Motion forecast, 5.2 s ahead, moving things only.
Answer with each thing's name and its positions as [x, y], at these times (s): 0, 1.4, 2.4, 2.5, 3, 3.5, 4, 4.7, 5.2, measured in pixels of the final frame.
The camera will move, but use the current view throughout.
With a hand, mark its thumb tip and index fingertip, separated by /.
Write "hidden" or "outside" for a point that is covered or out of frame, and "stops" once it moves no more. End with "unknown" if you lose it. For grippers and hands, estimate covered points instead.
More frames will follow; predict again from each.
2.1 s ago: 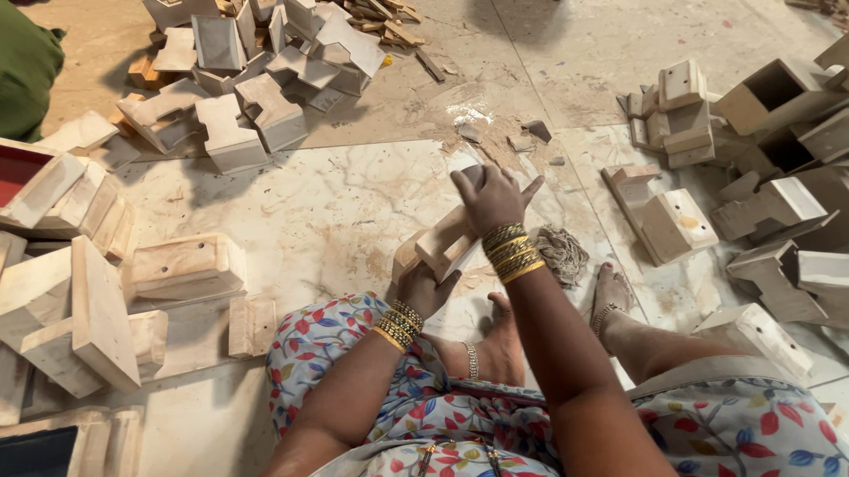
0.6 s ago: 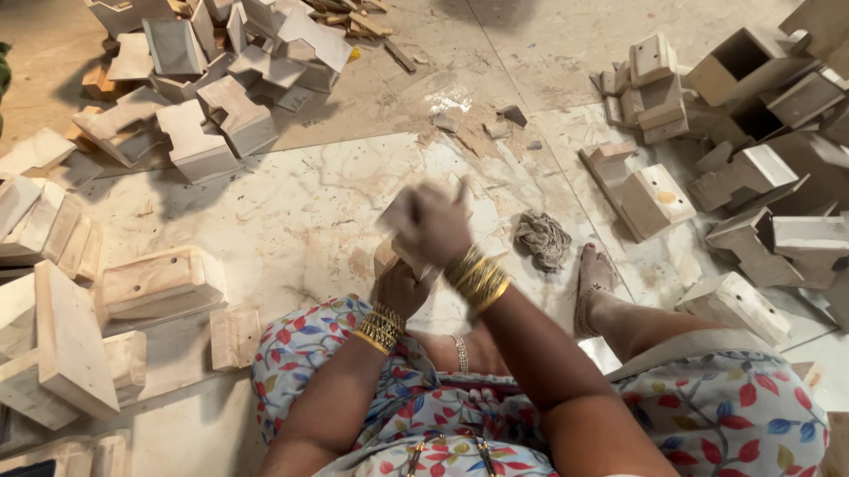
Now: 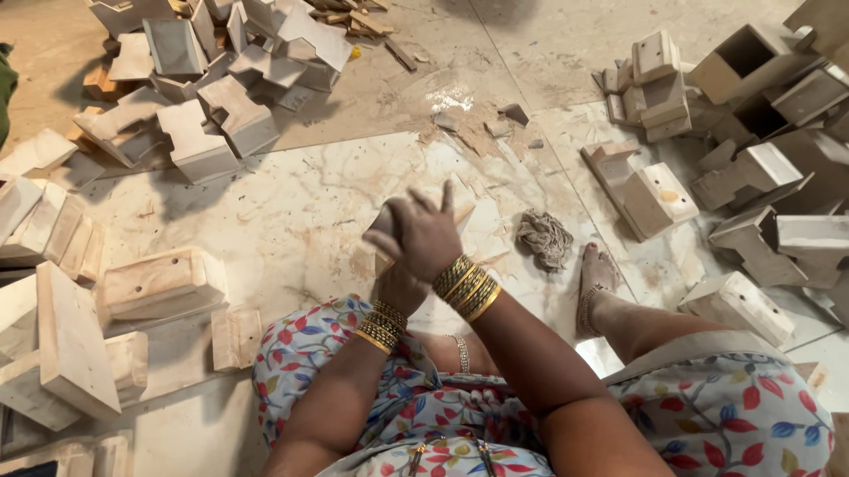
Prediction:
small piece of sandpaper: [386, 223] [402, 210] [400, 220] [407, 211] [398, 222] [396, 226] [419, 198] [394, 228] [416, 198]
right hand: [366, 238]/[390, 206] [392, 210]/[412, 195] [384, 223]/[411, 199] [389, 217]/[417, 197] [385, 223]/[410, 205] [382, 229]/[406, 208] [401, 207]/[427, 192] [379, 233]/[405, 204] [397, 206]/[427, 198]

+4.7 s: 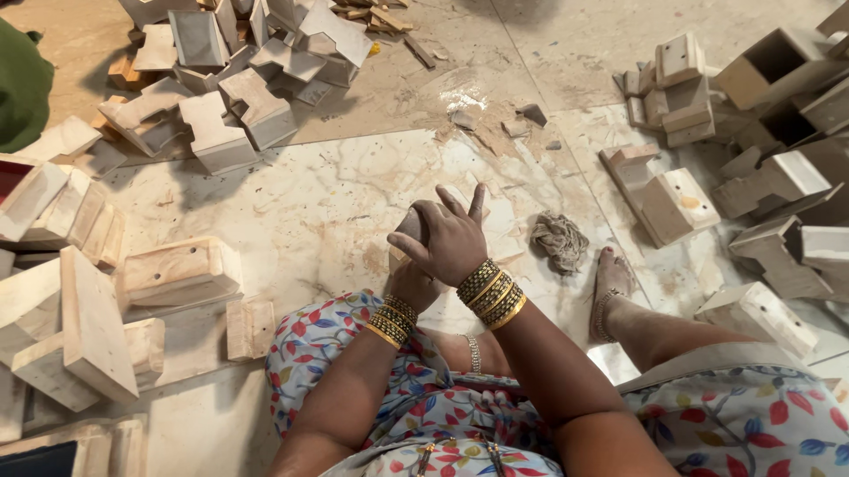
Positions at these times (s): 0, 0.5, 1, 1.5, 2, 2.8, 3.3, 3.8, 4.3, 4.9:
pale wooden holder box: [431, 249] [437, 244] [442, 236] [442, 234] [434, 243] [442, 234] [435, 242] stops
small piece of sandpaper: [410, 225] [432, 196] [467, 169] [475, 167] [430, 199] [475, 167] [440, 191] [406, 220] [413, 217] [426, 208]
left hand: [451, 265]/[444, 240] [454, 268]/[444, 246] [455, 268]/[443, 257] [455, 267]/[444, 259] [453, 271]/[445, 259] [456, 267]/[443, 273] [454, 265]/[446, 261] [455, 259]/[450, 236] [458, 263]/[450, 246] [454, 266]/[448, 261]
right hand: [395, 230]/[421, 202] [413, 204]/[442, 197] [443, 166]/[469, 170] [444, 167]/[470, 166] [415, 206]/[443, 193] [446, 160]/[470, 172] [424, 195]/[446, 185] [394, 231]/[417, 205] [398, 223]/[423, 198] [411, 211]/[435, 194]

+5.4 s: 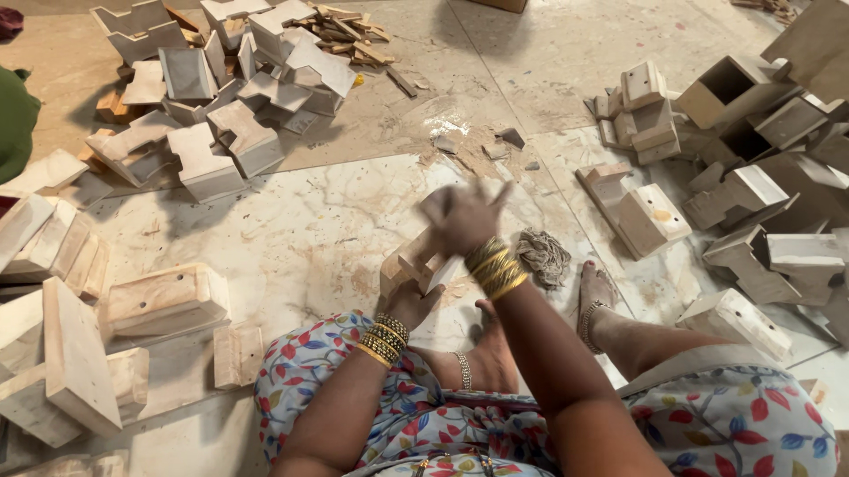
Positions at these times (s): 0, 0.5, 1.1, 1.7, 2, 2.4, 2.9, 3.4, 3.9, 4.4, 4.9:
small piece of sandpaper: [436, 203] [463, 187] [461, 188] [448, 194] [404, 231] [461, 185] [431, 204] [396, 241] [422, 212] [453, 187] [441, 187]
left hand: [443, 287]/[431, 288] [442, 287]/[428, 293] [442, 287]/[424, 298] [441, 287]/[426, 292] [443, 283]/[435, 264] [442, 286]/[426, 293] [441, 285]/[429, 286] [438, 280]/[436, 255] [442, 285]/[431, 285] [444, 285]/[430, 290] [444, 286]/[429, 292]
right hand: [414, 208]/[440, 202] [426, 210]/[447, 184] [432, 185]/[457, 191] [423, 194]/[445, 195] [390, 239]/[413, 218] [437, 182]/[457, 191] [412, 214]/[435, 202] [378, 258]/[399, 227] [406, 222]/[429, 215] [432, 187]/[454, 186] [421, 193]/[441, 191]

